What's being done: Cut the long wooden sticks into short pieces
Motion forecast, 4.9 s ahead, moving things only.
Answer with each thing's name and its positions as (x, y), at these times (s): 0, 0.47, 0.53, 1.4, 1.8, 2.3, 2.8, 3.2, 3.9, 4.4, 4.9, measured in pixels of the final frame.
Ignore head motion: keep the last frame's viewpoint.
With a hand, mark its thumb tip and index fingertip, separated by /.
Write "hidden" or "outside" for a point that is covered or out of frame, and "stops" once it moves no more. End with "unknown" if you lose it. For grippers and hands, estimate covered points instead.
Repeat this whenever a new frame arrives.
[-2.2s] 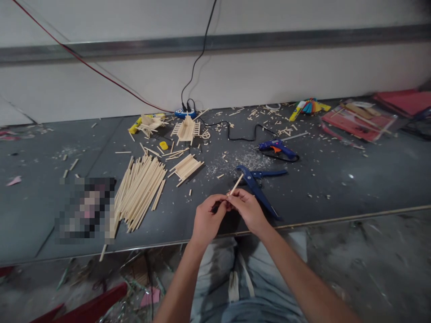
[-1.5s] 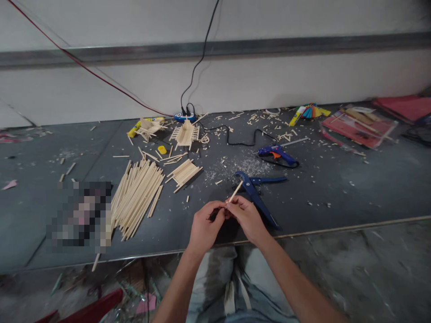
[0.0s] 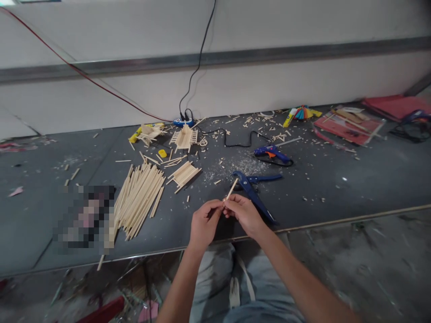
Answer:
wooden stick: (231, 189) (231, 189) (231, 189) (228, 189) (225, 192) (223, 193) (222, 190) (221, 188) (232, 180) (234, 182) (234, 185)
blue cutting pliers: (253, 188) (253, 188) (253, 188) (253, 188) (253, 188) (253, 188) (252, 189) (256, 185) (250, 201) (247, 202) (247, 202)
short wooden piece: hidden hidden hidden (222, 202) (218, 203) (216, 204) (216, 202) (215, 200) (225, 193) (226, 194) (228, 194)
left hand: (221, 208)/(225, 205) (220, 209)/(224, 204) (220, 209)/(224, 204) (219, 210)/(227, 211) (218, 206)/(223, 217) (214, 206)/(216, 219) (214, 205)/(218, 215) (214, 202)/(218, 212) (224, 197)/(228, 207) (225, 199)/(225, 209) (228, 199)/(228, 210)
right hand: (226, 202)/(225, 204) (225, 202)/(224, 205) (225, 202)/(224, 205) (223, 200)/(224, 205) (219, 203)/(221, 208) (234, 195)/(234, 189) (255, 209)/(253, 177) (265, 197)/(254, 181) (262, 214)/(244, 196) (259, 217)/(244, 203) (251, 212)/(255, 216)

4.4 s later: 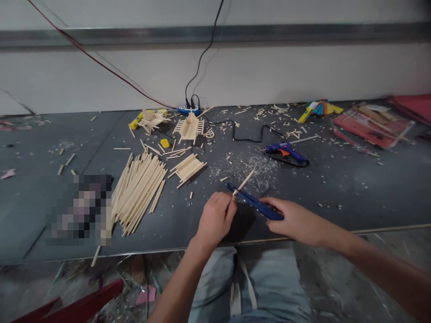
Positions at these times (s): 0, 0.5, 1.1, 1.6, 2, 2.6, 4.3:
wooden stick: (244, 182) (244, 184) (256, 132) hidden hidden hidden hidden
blue cutting pliers: (257, 205) (257, 205) (262, 189) (275, 189) (277, 190) stops
short wooden piece: (234, 194) (236, 194) (239, 183) (216, 183) (212, 183) stops
left hand: (234, 200)/(233, 211) (236, 200)/(235, 211) (240, 190)/(238, 201) (216, 186)/(214, 196) (214, 190)/(210, 191) (209, 181)/(213, 174) (206, 183)/(218, 177)
right hand: (271, 223)/(254, 205) (261, 217)/(264, 220) (264, 204)/(270, 214) (282, 200)/(283, 191) (281, 203)/(282, 180) (283, 156)/(281, 145) unknown

